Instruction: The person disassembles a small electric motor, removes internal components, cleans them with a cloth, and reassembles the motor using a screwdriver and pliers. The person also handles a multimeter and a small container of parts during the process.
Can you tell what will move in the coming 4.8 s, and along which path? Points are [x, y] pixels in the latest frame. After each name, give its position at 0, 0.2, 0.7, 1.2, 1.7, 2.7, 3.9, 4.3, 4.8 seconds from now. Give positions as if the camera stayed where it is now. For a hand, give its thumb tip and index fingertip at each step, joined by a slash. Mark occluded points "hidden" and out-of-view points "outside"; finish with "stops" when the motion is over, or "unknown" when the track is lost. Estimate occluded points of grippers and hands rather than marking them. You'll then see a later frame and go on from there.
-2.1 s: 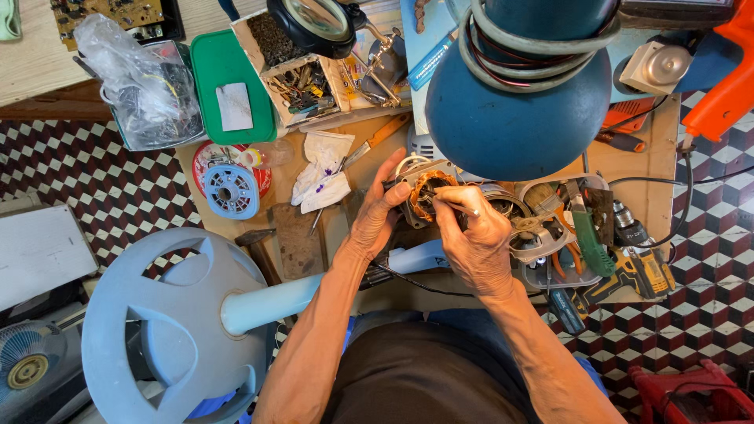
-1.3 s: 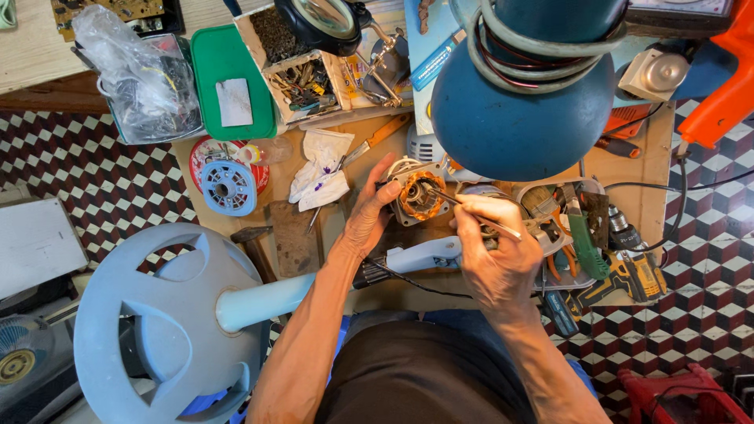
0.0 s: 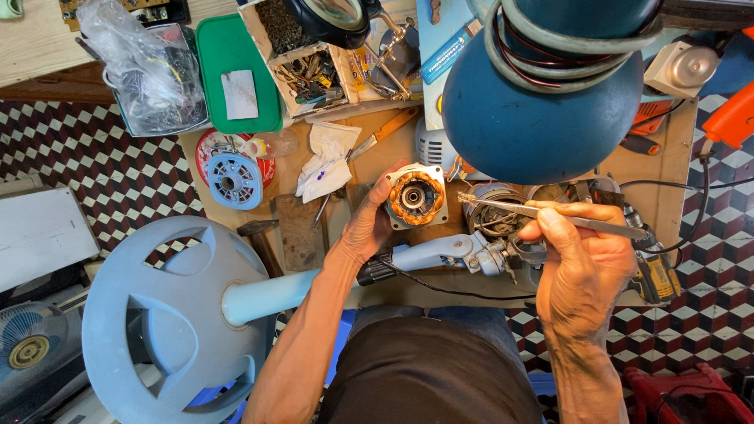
motor stator with copper windings: [416, 197] [416, 199] [424, 203] [424, 205] [425, 222] [397, 219] [442, 210] [411, 198] [420, 194]
metal tweezers: [551, 216] [556, 214] [686, 176] [667, 202] [384, 222] [274, 183] [216, 192] [292, 254] [530, 271]
tiny brownish scrap of debris: [464, 197] [470, 193] [593, 139] [568, 167] [317, 228] [233, 200] hidden hidden hidden
left hand: [381, 184]/[405, 165] [385, 186]/[406, 166] [398, 190]/[411, 166] [398, 194]/[405, 164] [402, 216]/[406, 186] [409, 216]/[411, 181] [427, 216]/[435, 185] [421, 204]/[421, 172] [384, 187]/[407, 160]
right hand: [549, 218]/[562, 208] [556, 214]/[571, 204] [685, 175]/[696, 172] [667, 197]/[681, 193] [376, 224]/[384, 216] [271, 175]/[279, 173] [207, 196]/[210, 182] [307, 250]/[302, 242] [570, 331]/[567, 298]

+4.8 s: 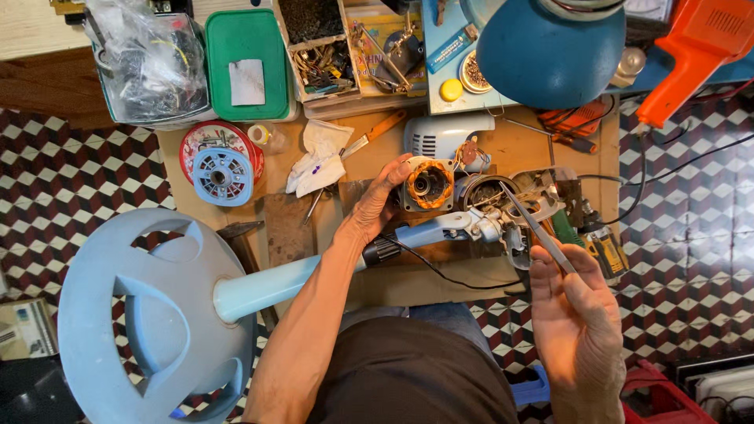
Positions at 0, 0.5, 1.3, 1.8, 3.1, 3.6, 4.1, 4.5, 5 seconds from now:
motor stator with copper windings: [426, 185] [442, 183] [440, 188] [435, 188] stops
metal tweezers: [540, 232] [559, 223] [524, 200] [496, 182] [493, 173] [490, 172] [489, 172] [489, 174] [493, 179]
left hand: [402, 169]/[411, 159] [422, 164]/[429, 166] [424, 170]/[416, 159] [420, 167]/[412, 161] stops
right hand: [575, 278]/[570, 252] [585, 236]/[586, 227] [518, 203]/[529, 193] [484, 179]/[492, 173] [480, 171]/[489, 167] [477, 170]/[487, 166] [476, 170]/[488, 165] [477, 174]/[489, 168] [482, 181]/[491, 167]

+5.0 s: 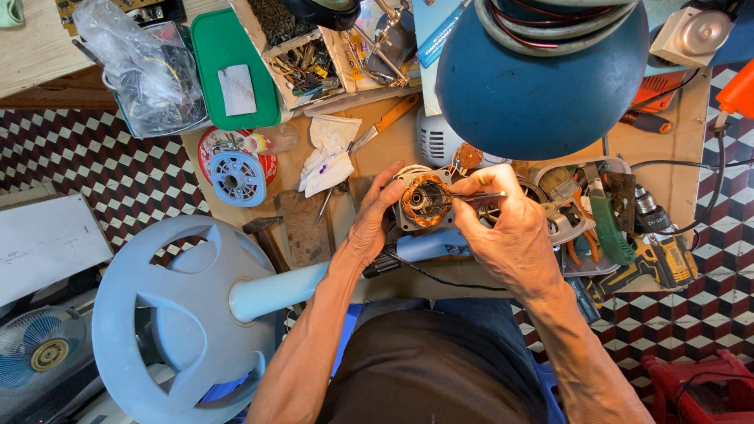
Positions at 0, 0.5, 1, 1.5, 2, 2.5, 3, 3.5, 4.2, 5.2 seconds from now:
metal tweezers: [470, 198] [461, 189] [467, 187] [459, 189] [460, 188] [462, 187] [464, 188] [464, 187] [476, 199] [472, 217]
right hand: [456, 202]/[466, 184] [451, 194]/[460, 176] [458, 191]/[465, 176] [449, 193]/[458, 179] [449, 195]/[458, 179] [451, 191]/[459, 176] [454, 192]/[460, 176] [455, 193]/[461, 178] [469, 202]/[475, 188] [466, 213]/[478, 205]

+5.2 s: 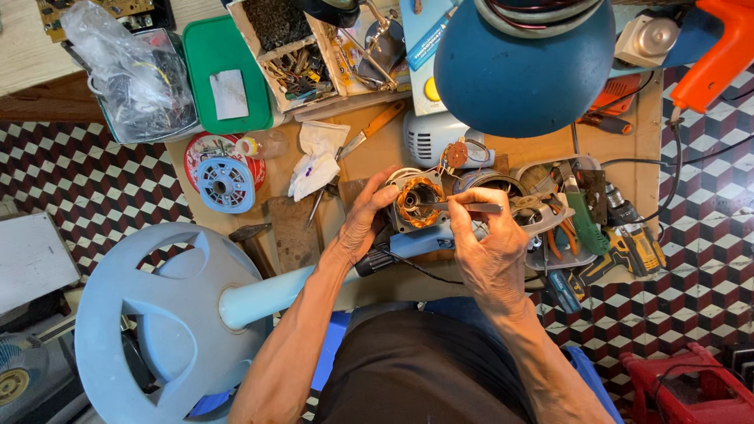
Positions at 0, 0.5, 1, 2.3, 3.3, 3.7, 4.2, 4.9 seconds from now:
motor stator with copper windings: [417, 201] [417, 195] [419, 193] [424, 214] [385, 244] stops
metal tweezers: [459, 207] [459, 197] [465, 195] [636, 291] [581, 339] [418, 330] [292, 217] [322, 218]
white tissue with purple stains: [317, 159] [317, 159] [317, 159] [317, 159] [311, 167] [265, 191] [269, 256] [269, 268]
left hand: [390, 190]/[400, 169] [393, 190]/[400, 168] [394, 190]/[398, 165] [433, 216]/[410, 178] [300, 185]/[298, 184] [259, 207]/[268, 198] [260, 244]/[274, 222] [311, 254]/[318, 232]
right hand: [454, 204]/[465, 196] [450, 195]/[460, 190] [456, 192]/[469, 185] [647, 290]/[658, 291] [628, 344]/[617, 339] [422, 315]/[408, 312] [249, 239]/[279, 232] [277, 294]/[243, 243]

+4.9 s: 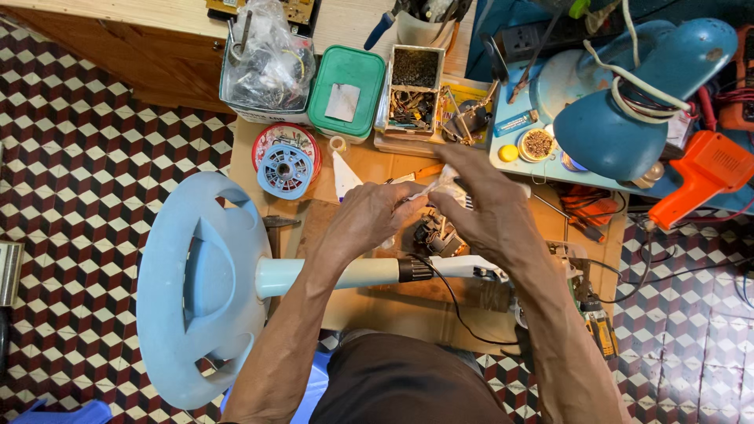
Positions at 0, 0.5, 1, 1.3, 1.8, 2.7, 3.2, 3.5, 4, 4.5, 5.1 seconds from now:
metal tweezers: [448, 177] [453, 184] [495, 187] [495, 243] [523, 244] [618, 288] [556, 274] [556, 273] [549, 276] [551, 269] [540, 277]
white tissue with purple stains: [406, 194] [414, 195] [405, 198] [372, 165] [373, 180] stops
small wad of white tissue: hidden hidden hidden hidden [492, 224] [472, 212] [480, 222] [479, 221] [475, 222] [478, 222] [484, 223]
left hand: [423, 203]/[421, 194] [425, 191]/[423, 193] [392, 187]/[405, 191] [383, 157]/[375, 151] [480, 230]/[473, 217] [458, 214]/[459, 207] [467, 224]/[474, 214] [463, 220]/[468, 213] [463, 221]/[463, 213] [466, 227]/[468, 218] [466, 227]/[470, 218]
right hand: [437, 199]/[443, 152] [437, 184]/[441, 182] [479, 173]/[485, 178] [477, 188]/[463, 195] [502, 199]/[502, 200] [694, 260]/[607, 286] [570, 280]/[554, 274] [554, 285]/[564, 273] [546, 283]/[556, 275] [556, 275]/[564, 270] [530, 278]/[544, 270]

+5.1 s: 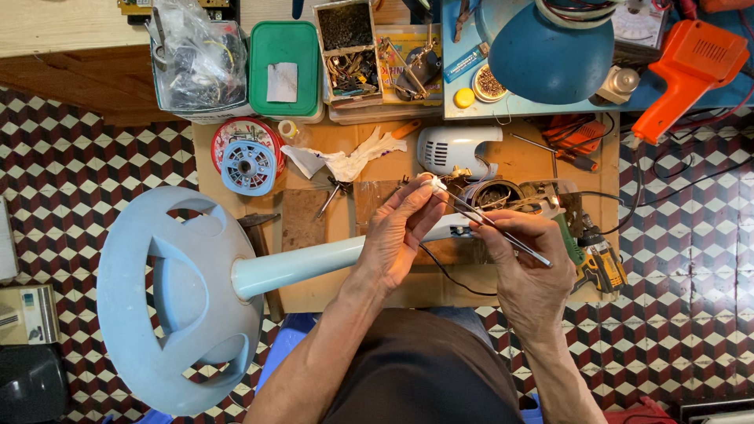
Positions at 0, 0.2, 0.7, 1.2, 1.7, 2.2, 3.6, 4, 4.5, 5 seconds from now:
motor stator with copper windings: [435, 203] [435, 203] [435, 203] [436, 188] [426, 191] [428, 171] [429, 176] [429, 178] [428, 177] [427, 172]
metal tweezers: [497, 230] [499, 226] [513, 172] [556, 199] [538, 196] [497, 181] [465, 169] [455, 168] [449, 173] hidden
small wad of white tissue: [436, 184] [442, 189] [445, 140] [494, 170] [489, 168] [460, 156] [440, 161] hidden hidden hidden
left hand: [423, 192]/[428, 181] [425, 195]/[430, 185] [431, 142]/[435, 133] [445, 209]/[401, 168] [435, 194]/[407, 176] [409, 162]/[413, 166] [416, 167]/[412, 165] [417, 170]/[413, 169] [418, 174]/[405, 161] [432, 183]/[405, 153]
right hand: [487, 234]/[501, 222] [492, 229]/[507, 221] [506, 178]/[524, 169] [555, 193]/[564, 197] [535, 191]/[544, 194] [490, 178]/[497, 177] [452, 163]/[460, 166] [448, 175]/[453, 167] [455, 175]/[453, 170] [453, 193]/[455, 193]

